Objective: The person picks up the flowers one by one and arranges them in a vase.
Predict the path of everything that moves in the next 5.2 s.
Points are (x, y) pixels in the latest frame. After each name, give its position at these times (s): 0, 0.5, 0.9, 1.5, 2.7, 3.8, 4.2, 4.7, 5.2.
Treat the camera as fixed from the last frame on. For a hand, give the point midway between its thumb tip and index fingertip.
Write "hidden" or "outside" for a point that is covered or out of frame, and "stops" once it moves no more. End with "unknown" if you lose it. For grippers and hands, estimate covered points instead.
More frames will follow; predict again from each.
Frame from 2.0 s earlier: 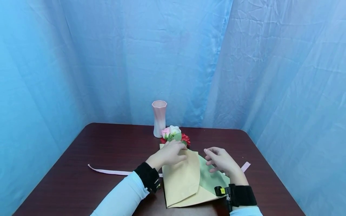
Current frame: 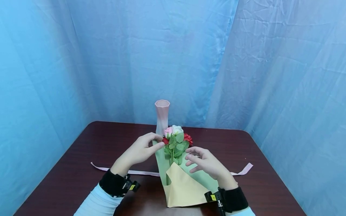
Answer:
green and tan wrapping paper: (183, 178) (175, 178) (166, 176) (169, 169) (173, 176) stops
left hand: (164, 142) (154, 144) (145, 151) (136, 163) (134, 150) (150, 148) (155, 156) (157, 166) (157, 173)
right hand: (187, 154) (177, 160) (169, 166) (161, 176) (168, 165) (187, 156) (193, 162) (196, 169) (198, 177)

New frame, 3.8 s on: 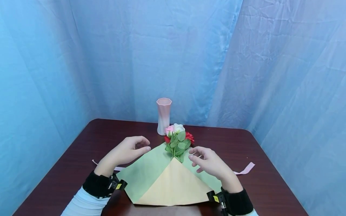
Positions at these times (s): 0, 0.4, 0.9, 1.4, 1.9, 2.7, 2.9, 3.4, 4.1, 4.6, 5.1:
green and tan wrapping paper: (177, 175) (177, 175) (177, 175) (177, 175) (178, 178) (178, 180) (179, 179) (181, 182) (181, 183) stops
bunch of artificial roses: (178, 145) (178, 145) (178, 145) (178, 145) (178, 145) (178, 145) (178, 145) (178, 145) (178, 145) (178, 145) (179, 153)
pink ribbon: (118, 169) (118, 169) (118, 169) (118, 169) (118, 169) (118, 169) (118, 169) (118, 169) (118, 169) (118, 169) (108, 187)
left hand: (151, 147) (156, 155) (158, 165) (158, 172) (159, 174) (158, 180) (159, 182) (158, 189) (160, 193) stops
right hand: (189, 155) (195, 161) (198, 168) (199, 177) (201, 179) (200, 182) (198, 185) (197, 194) (197, 197) stops

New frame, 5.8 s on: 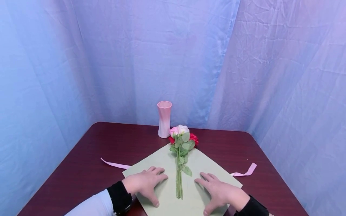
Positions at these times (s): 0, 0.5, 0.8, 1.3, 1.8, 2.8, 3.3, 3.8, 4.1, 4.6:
pink ribbon: (116, 165) (114, 166) (112, 167) (107, 169) (97, 174) (74, 190) (51, 196) stops
left hand: (164, 191) (164, 190) (164, 190) (165, 190) (164, 190) (164, 191) (164, 191) (161, 177) (158, 164) (145, 140)
right hand: (201, 196) (201, 196) (201, 196) (201, 196) (200, 196) (200, 195) (199, 194) (190, 173) (186, 164) (183, 150)

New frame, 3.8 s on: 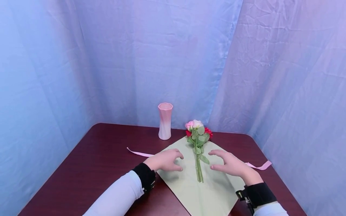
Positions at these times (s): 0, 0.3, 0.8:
left hand: (183, 163) (182, 151) (170, 130)
right hand: (210, 159) (207, 151) (206, 137)

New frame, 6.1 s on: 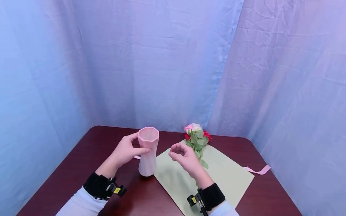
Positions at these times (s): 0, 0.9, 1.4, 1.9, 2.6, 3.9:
pink and white vase: (148, 153) (145, 163) stops
left hand: (150, 142) (146, 153) (144, 149) (141, 149) stops
right hand: (171, 152) (165, 159) (165, 160) (167, 159) (178, 152) (205, 137)

